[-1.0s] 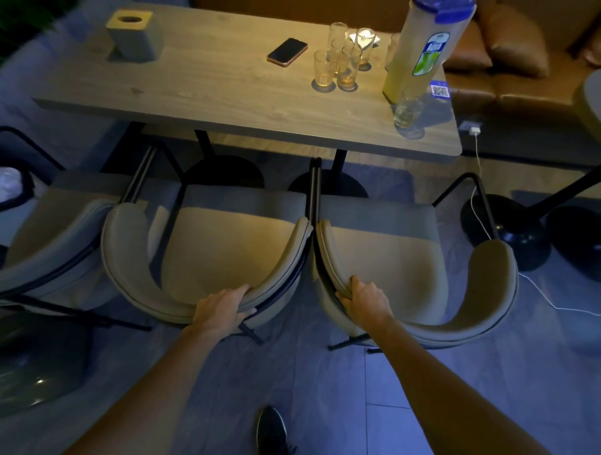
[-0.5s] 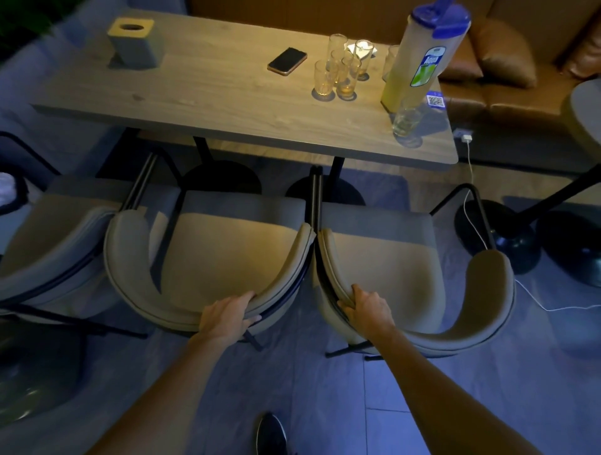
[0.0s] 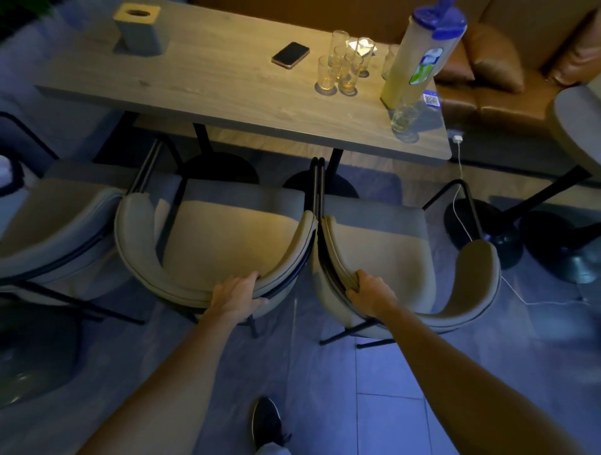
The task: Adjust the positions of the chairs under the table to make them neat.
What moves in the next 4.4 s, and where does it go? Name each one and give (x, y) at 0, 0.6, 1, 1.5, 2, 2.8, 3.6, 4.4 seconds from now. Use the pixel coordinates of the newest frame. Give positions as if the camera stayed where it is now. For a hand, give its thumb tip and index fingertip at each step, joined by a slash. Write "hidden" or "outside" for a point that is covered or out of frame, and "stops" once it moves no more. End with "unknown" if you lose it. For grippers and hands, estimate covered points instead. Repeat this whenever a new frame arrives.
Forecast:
grey padded armchair with black frame: (224, 246) (228, 251) (228, 251) (219, 252) (244, 245) (248, 253) stops
grey padded armchair with black frame: (68, 225) (68, 225) (68, 225) (68, 226) (82, 230) (81, 240) (81, 238) (88, 235)
left hand: (269, 297)/(256, 276) (225, 334)/(216, 291) (66, 361)/(68, 312) outside (42, 253)/(47, 228) (49, 264)/(63, 218) (57, 266)/(60, 217) (52, 264)/(63, 221)
right hand: (348, 289)/(356, 281) (304, 312)/(299, 285) (139, 345)/(147, 304) (43, 317)/(73, 287) (119, 280)/(142, 256) (124, 250)/(148, 241) (124, 247)/(144, 243) (120, 251)/(145, 247)

